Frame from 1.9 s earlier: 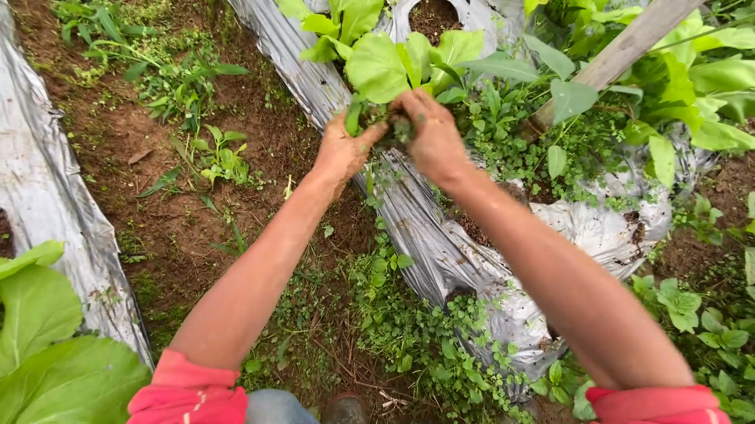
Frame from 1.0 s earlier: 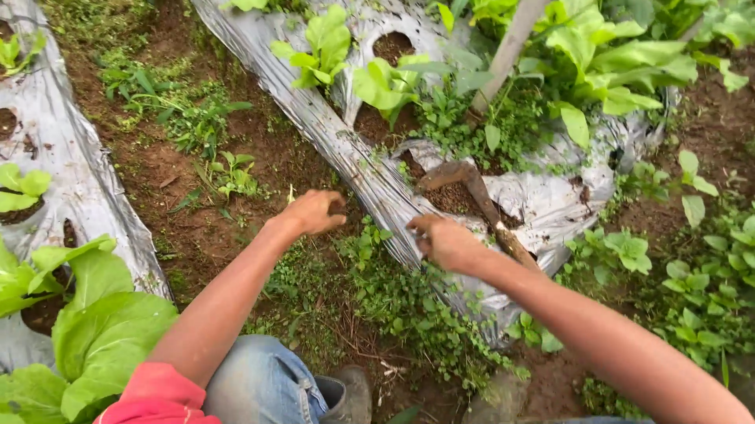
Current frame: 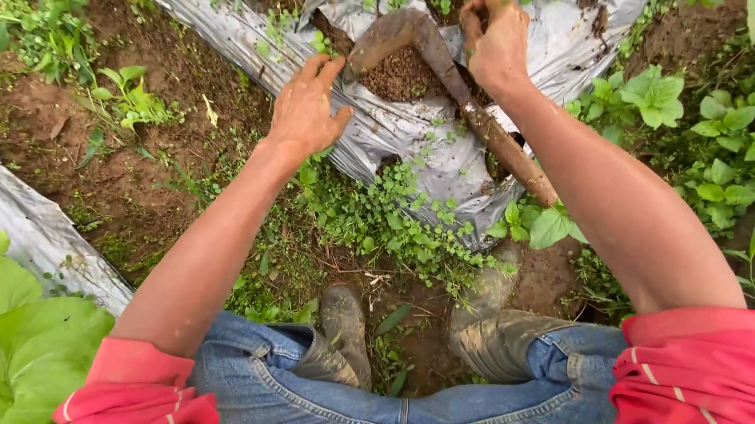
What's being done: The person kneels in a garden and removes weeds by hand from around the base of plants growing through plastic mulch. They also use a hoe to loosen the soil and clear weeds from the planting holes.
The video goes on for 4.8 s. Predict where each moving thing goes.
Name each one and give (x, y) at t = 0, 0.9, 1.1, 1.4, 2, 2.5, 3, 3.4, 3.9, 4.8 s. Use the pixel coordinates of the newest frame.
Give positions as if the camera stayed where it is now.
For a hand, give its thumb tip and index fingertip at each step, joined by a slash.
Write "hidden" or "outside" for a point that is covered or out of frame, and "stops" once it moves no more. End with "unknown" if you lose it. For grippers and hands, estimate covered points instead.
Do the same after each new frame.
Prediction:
left hand: (350, 110)/(341, 58) (347, 90)/(336, 53) (346, 88)/(335, 48) (344, 80)/(333, 52) (375, 29)/(372, 8) (369, 30)/outside (358, 24)/outside (357, 21)/outside stops
right hand: (487, 33)/(460, 17) (467, 13)/(451, 13) (466, 18)/(453, 16) (471, 14)/(450, 5) (436, 2)/outside (447, 2)/outside outside outside outside outside

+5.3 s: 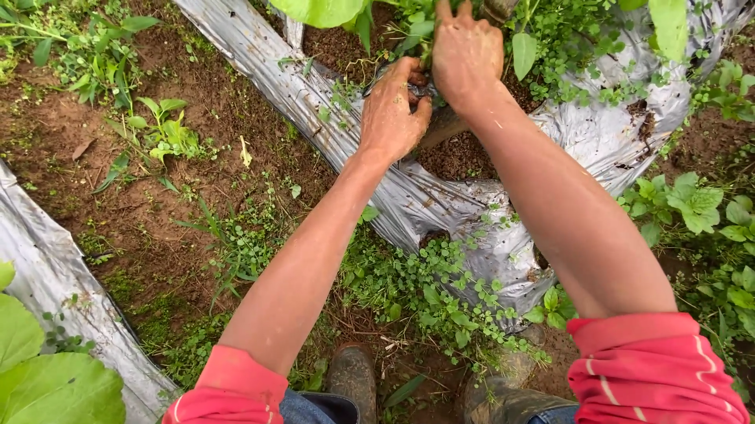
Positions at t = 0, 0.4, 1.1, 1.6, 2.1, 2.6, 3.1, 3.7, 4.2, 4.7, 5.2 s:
weed clump with broad leaves: (425, 21) (432, 12) (398, 13) outside outside outside outside (167, 201) stops
left hand: (428, 103)/(420, 70) (428, 102)/(421, 67) (425, 103)/(419, 64) (431, 107)/(424, 62) (441, 88)/(411, 44) (433, 93)/(412, 42) (280, 100)/(288, 75) (233, 147)/(238, 133) outside (420, 7)/outside (244, 222)/(242, 205)
right hand: (464, 43)/(446, 5) (467, 35)/outside (414, 24)/(401, 1) outside (460, 31)/outside (464, 13)/outside outside (399, 160)/(389, 141) (490, 140)/(481, 128) (489, 135)/(480, 122) (528, 174)/(521, 153)

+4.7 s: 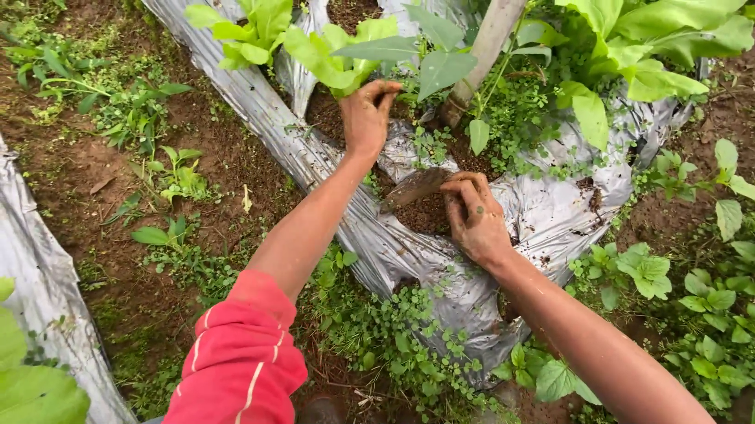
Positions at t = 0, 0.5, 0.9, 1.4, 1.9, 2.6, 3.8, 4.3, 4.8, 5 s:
clover-like weed tuft: (410, 303) (410, 303) (410, 303) (410, 303) (403, 314) (401, 313) (401, 280) (402, 293) stops
left hand: (398, 96)/(400, 85) (231, 260)/(233, 244) (338, 269)/(323, 242) (352, 290)/(348, 270) (407, 337)/(393, 319) (398, 318)/(391, 314) (393, 306)/(393, 301) (392, 300)/(390, 292) stops
right hand: (452, 198)/(444, 186) (484, 233)/(477, 214) (473, 281)/(468, 268) (403, 318)/(401, 308) (403, 312)/(404, 311) (426, 334)/(403, 317) (418, 294)/(414, 298) (413, 308)/(404, 307) (413, 314)/(406, 307) (408, 308)/(404, 304)

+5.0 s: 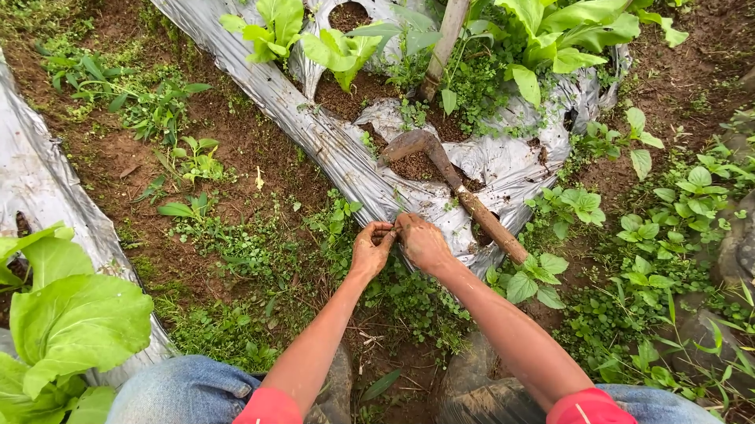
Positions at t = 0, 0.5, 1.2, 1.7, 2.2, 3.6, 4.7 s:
clover-like weed tuft: (396, 224) (387, 231) (395, 241) (382, 236) (389, 238) (387, 229) (262, 214)
left hand: (394, 236)/(393, 230) (394, 237)/(392, 230) (398, 257)/(383, 241) (389, 242)/(385, 243) (395, 255)/(386, 232) (383, 252)/(379, 237) (220, 198)/(203, 174)
right hand: (405, 235)/(401, 234) (397, 228)/(395, 227) (408, 232)/(405, 232) (399, 243)/(396, 234) (400, 240)/(397, 237) (414, 245)/(399, 233) (304, 261)/(291, 236)

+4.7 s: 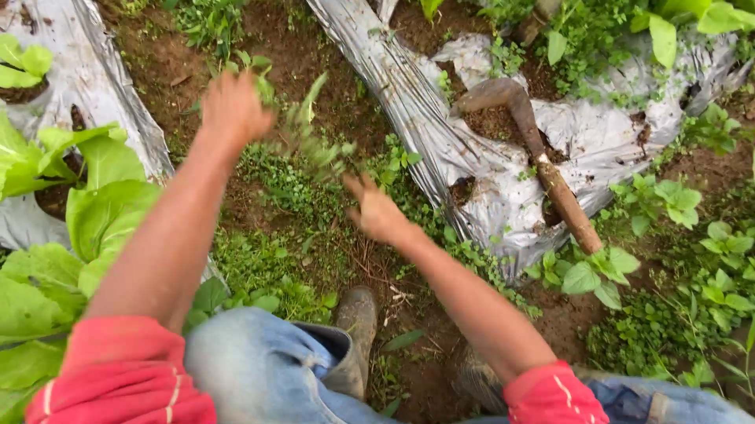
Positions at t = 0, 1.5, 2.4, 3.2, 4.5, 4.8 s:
clover-like weed tuft: (316, 147) (285, 172) stops
leafy green weed sprig: (398, 161) (377, 166) (269, 177) hidden hidden hidden
tangled bunch of low weeds: (419, 218) (419, 218) (419, 218) (419, 218) (419, 218) (391, 215)
left hand: (276, 122)/(260, 92) (390, 175)/(371, 178) (317, 157)/(283, 148) (336, 157)/(338, 156) (348, 194)/(353, 203) (354, 202)/(359, 210)
right hand: (356, 206)/(344, 176) (414, 160)/(411, 155) (414, 157)/(412, 153) (413, 160)/(409, 153) (416, 193)/(407, 186) (411, 219)/(398, 204)

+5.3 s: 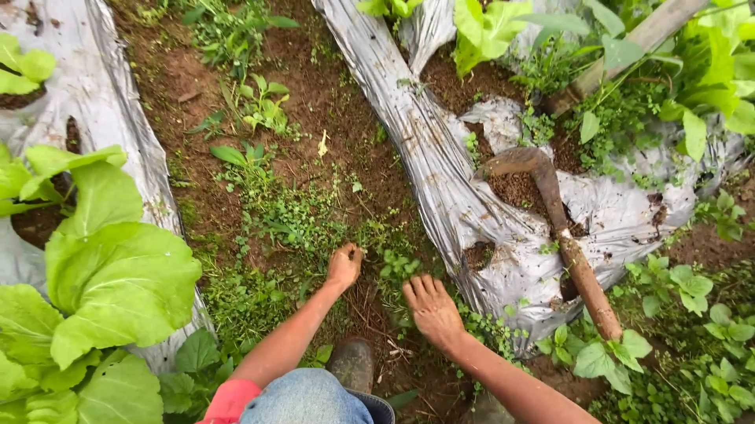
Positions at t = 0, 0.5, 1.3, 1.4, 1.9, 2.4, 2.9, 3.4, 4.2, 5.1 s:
tangled bunch of low weeds: (401, 269) (393, 264) (388, 262) (384, 275) (397, 302) (380, 289) (332, 232) (315, 209) (307, 214) (322, 228)
left hand: (359, 255)/(362, 262) (357, 253)/(358, 262) (357, 257)/(354, 265) (357, 257)/(355, 261) (361, 259)/(356, 257) (356, 259)/(354, 270) (303, 204)/(279, 198) (332, 237)/(314, 224) (278, 211)/(258, 206) (444, 334)/(455, 309)
right hand: (415, 299)/(408, 285) (400, 281)/(397, 280) (399, 279)/(379, 265) (402, 289)/(384, 272) (421, 326)/(397, 295) (395, 319)/(398, 288) (346, 271)/(347, 241) (383, 260)/(369, 237) (328, 266)/(318, 239) (503, 357)/(495, 331)

